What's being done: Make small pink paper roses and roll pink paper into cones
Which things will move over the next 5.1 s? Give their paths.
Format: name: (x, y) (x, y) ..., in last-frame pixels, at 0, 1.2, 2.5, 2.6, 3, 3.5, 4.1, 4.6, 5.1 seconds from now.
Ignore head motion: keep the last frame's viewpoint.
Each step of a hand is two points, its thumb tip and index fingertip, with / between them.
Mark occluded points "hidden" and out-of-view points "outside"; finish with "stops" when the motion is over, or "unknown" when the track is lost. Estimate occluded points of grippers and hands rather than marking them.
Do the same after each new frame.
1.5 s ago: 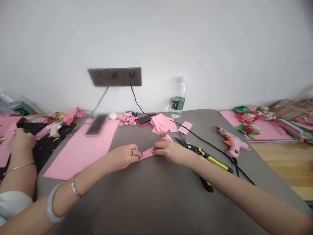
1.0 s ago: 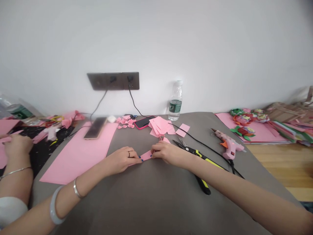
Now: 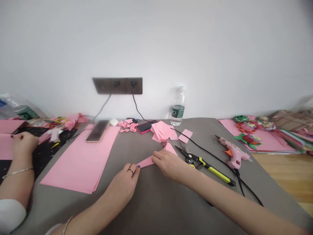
left hand: (129, 177)/(139, 170) (134, 186)/(142, 171) (145, 185)/(142, 171) (145, 185)/(143, 171) (147, 188)/(142, 171) (148, 187)/(142, 170) (145, 186)/(142, 170) (146, 184)/(142, 170) (149, 183)/(144, 169)
right hand: (160, 162)/(156, 166) (157, 175)/(148, 169) (161, 174)/(150, 167) (161, 174)/(150, 167) (164, 174)/(151, 166) (164, 174)/(151, 167) (162, 177)/(152, 166) (165, 180)/(151, 165) (165, 181)/(149, 165)

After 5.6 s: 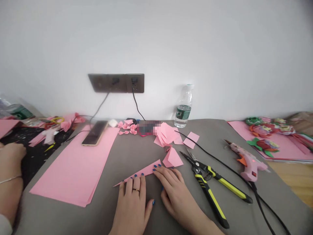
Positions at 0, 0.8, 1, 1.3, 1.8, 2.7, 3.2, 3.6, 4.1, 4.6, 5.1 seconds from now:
left hand: (149, 194)/(143, 177) (148, 195)/(143, 178) (147, 194)/(143, 178) (145, 194)/(143, 177) (145, 195)/(144, 177) (144, 194)/(143, 177) (139, 191)/(143, 176) (138, 170)/(143, 176) (144, 171)/(146, 173) stops
right hand: (166, 188)/(151, 173) (162, 184)/(151, 175) (160, 184)/(151, 176) (162, 183)/(151, 175) (163, 182)/(151, 175) stops

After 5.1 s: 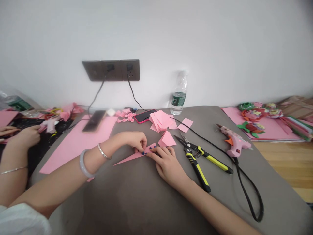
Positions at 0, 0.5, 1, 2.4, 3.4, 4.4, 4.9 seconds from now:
left hand: (142, 153)/(143, 152) (141, 153)/(143, 153) (141, 153)/(143, 153) (142, 155)/(142, 153) (142, 154)/(142, 152) (138, 156)/(138, 156) (140, 148)/(137, 147)
right hand: (159, 160)/(145, 154) (159, 160)/(146, 155) (158, 160)/(146, 155) (159, 160)/(147, 155) (159, 160)/(148, 155) (163, 158)/(150, 149) (162, 157)/(160, 140)

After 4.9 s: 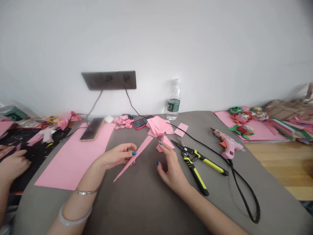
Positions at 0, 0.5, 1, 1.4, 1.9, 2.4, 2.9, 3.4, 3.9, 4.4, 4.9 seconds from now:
tapered folded pink paper strip: (136, 155) (144, 172) (146, 158) (147, 155) (147, 156) (149, 158) stops
left hand: (139, 154)/(136, 153) (147, 168)/(145, 168) (140, 158)/(144, 162) (143, 153)/(145, 157) (143, 153)/(145, 157) (146, 156)/(148, 159) stops
right hand: (161, 162)/(158, 145) (162, 160)/(162, 155) (161, 157)/(163, 159) (160, 157)/(160, 159) (158, 157)/(156, 159) (157, 157)/(157, 162) (156, 159)/(156, 163) (157, 159)/(157, 163) (155, 160)/(155, 163) (156, 161)/(155, 164) (157, 158)/(157, 162)

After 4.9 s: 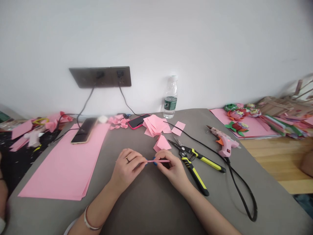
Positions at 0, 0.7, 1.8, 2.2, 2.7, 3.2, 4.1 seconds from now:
tapered folded pink paper strip: (147, 161) (149, 156) (151, 151) (153, 152) (153, 153) (152, 154) (149, 158)
left hand: (144, 159)/(147, 162) (138, 155)/(139, 157) (135, 154)/(136, 155) (134, 155)/(137, 157) (135, 154)/(136, 157) (138, 156)/(139, 158) (139, 157)/(141, 161)
right hand: (155, 160)/(155, 164) (163, 153)/(162, 154) (170, 150)/(168, 144) (170, 150)/(172, 140) (168, 153)/(168, 150) (167, 153)/(167, 151) (162, 157)/(161, 156)

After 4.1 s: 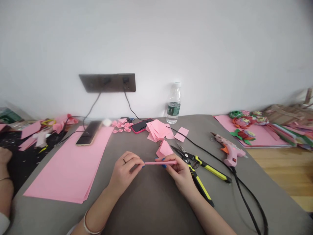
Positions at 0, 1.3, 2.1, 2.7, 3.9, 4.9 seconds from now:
tapered folded pink paper strip: (152, 163) (155, 155) (155, 157) (156, 157) (147, 161) (147, 161)
left hand: (141, 162)/(144, 165) (134, 157)/(134, 159) (135, 157)/(135, 157) (137, 161)/(137, 163) (140, 161)/(143, 163) (140, 162)/(145, 161)
right hand: (165, 163)/(164, 162) (174, 156)/(172, 153) (172, 158)/(171, 157) (173, 157)/(171, 155) (165, 162)/(162, 166) (165, 161)/(161, 161)

